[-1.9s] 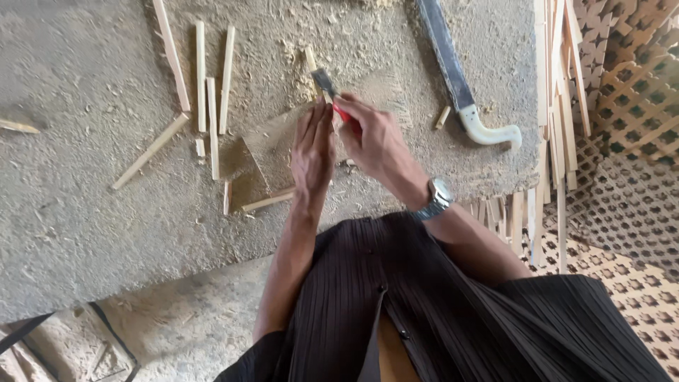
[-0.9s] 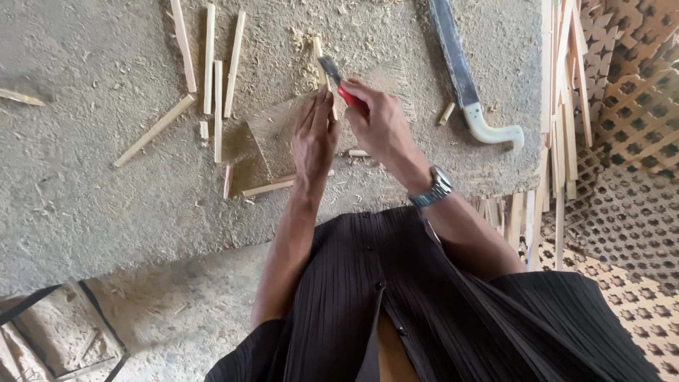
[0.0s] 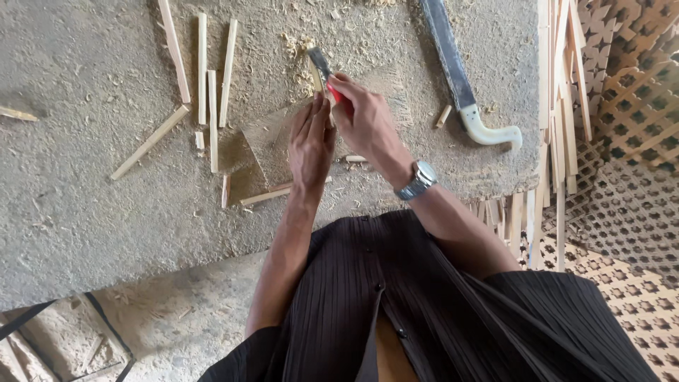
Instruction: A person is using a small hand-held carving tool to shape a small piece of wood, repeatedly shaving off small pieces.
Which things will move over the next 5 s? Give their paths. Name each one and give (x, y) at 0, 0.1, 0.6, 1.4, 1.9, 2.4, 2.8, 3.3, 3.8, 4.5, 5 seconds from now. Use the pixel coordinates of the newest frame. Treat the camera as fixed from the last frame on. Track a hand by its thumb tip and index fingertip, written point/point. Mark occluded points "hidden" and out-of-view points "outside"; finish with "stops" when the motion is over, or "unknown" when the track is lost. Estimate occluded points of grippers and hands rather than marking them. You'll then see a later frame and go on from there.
red-handled chisel: (331, 84) (332, 83) (334, 97) (330, 88) (330, 82) (335, 82) (328, 68) (339, 97) (346, 96) (341, 96) (340, 96)
right hand: (340, 105)/(329, 88) (339, 103)/(328, 86) (342, 119)/(331, 96) (339, 109)/(328, 92) (339, 99)/(328, 93) (343, 102)/(335, 87) (334, 89)/(325, 74) (352, 120)/(341, 99) (356, 117)/(349, 94) (352, 118)/(343, 96) (352, 121)/(344, 97)

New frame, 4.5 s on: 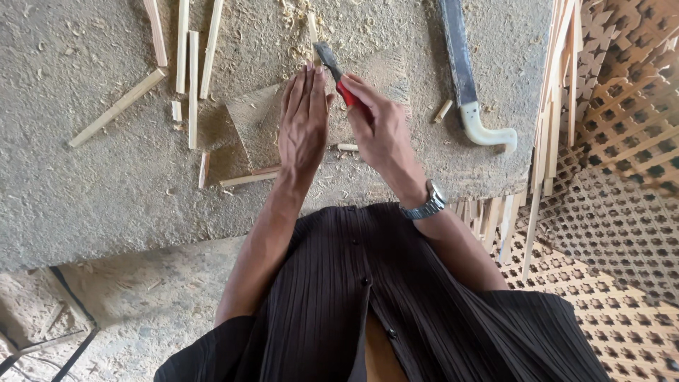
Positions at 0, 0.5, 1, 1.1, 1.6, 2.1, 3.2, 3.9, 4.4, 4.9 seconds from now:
red-handled chisel: (341, 82) (339, 81) (339, 81) (336, 74) (332, 61) (334, 81) (336, 78) (334, 74) (332, 60) (333, 80)
right hand: (350, 107)/(342, 82) (350, 111)/(343, 83) (348, 110)/(344, 82) (346, 101)/(338, 77) (342, 86)/(331, 65) (347, 112)/(336, 85) (343, 107)/(332, 80) (343, 104)/(333, 73) (342, 85)/(331, 60) (343, 105)/(332, 82)

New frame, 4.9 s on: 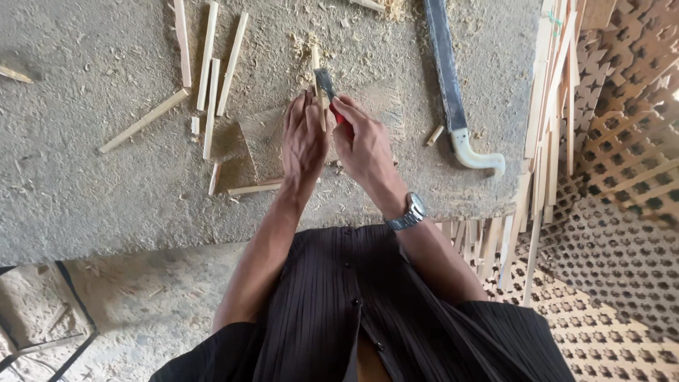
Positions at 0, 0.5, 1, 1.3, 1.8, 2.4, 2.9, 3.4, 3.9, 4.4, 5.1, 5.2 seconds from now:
red-handled chisel: (333, 104) (339, 102) (340, 98) (340, 97) (338, 89) (340, 91) (338, 90) (342, 91) stops
left hand: (325, 112)/(315, 104) (325, 112)/(315, 105) (321, 113)/(313, 107) (323, 112)/(315, 105) (321, 113)/(319, 100) (318, 115)/(318, 103) (322, 114)/(321, 99) (318, 115)/(326, 100) stops
right hand: (341, 125)/(333, 105) (346, 126)/(339, 104) (347, 120)/(338, 98) (347, 123)/(337, 100) (345, 114)/(335, 92) (348, 117)/(339, 97) stops

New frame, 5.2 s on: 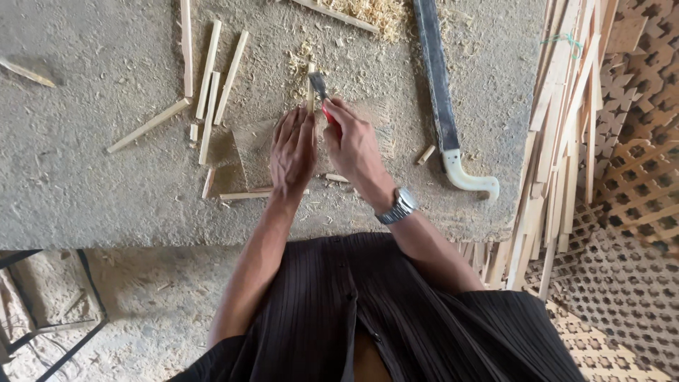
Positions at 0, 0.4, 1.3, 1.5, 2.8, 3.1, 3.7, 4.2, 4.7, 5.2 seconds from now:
red-handled chisel: (326, 105) (326, 106) (327, 102) (325, 101) (326, 109) (322, 103) (325, 98) (326, 104) (325, 91) (364, 148)
left hand: (312, 124)/(312, 113) (307, 128)/(316, 115) (304, 127)/(318, 114) (304, 127)/(318, 113) (314, 126)/(309, 117) (315, 126)/(309, 117) (316, 125)/(310, 114) (314, 125)/(310, 112) (319, 125)/(310, 116) (329, 142)/(309, 117)
right hand: (329, 127)/(324, 107) (330, 127)/(321, 107) (334, 123)/(326, 105) (333, 122)/(325, 103) (332, 133)/(325, 113) (328, 122)/(319, 105) (329, 121)/(323, 101) (332, 121)/(326, 104) (329, 114)/(323, 92) (370, 173)/(370, 143)

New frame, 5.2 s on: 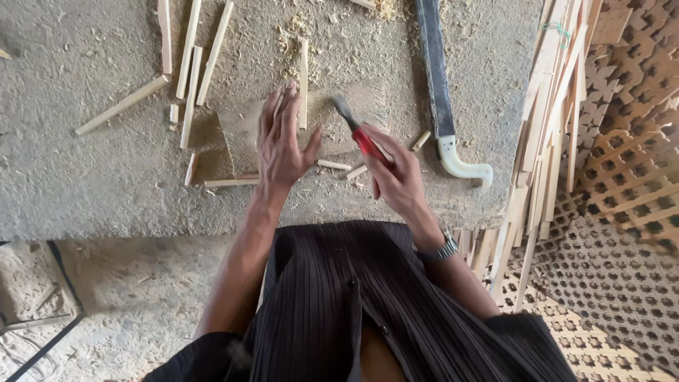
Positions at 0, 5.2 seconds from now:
red-handled chisel: (358, 132) (292, 68)
left hand: (320, 125)/(299, 98) (291, 81)/(286, 55)

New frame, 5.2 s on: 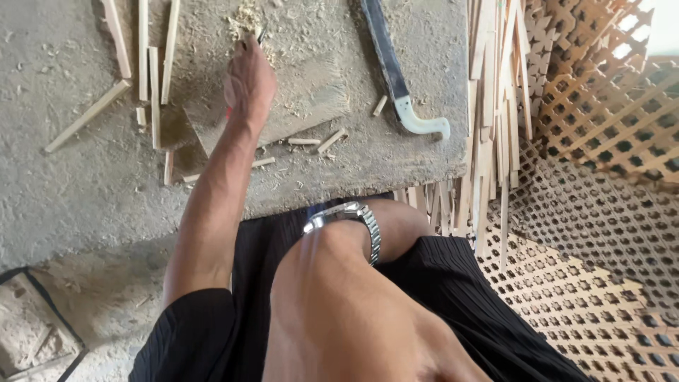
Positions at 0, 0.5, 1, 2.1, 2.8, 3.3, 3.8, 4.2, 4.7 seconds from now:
red-handled chisel: (257, 45) (240, 31) (241, 35) (240, 69) (255, 56) (257, 52) (261, 55) (266, 60) (267, 69)
thin wooden stick: hidden hidden hidden (248, 21) (246, 26) (249, 30) (246, 36) (252, 34) (253, 38)
left hand: (257, 58)/(248, 33) (248, 45)/(237, 26) (238, 40)/(233, 26) (233, 80)/(232, 63) (261, 80)/(246, 42) (239, 65)/(241, 56) (243, 69)/(236, 60) (250, 71)/(242, 60) (253, 72)/(245, 62)

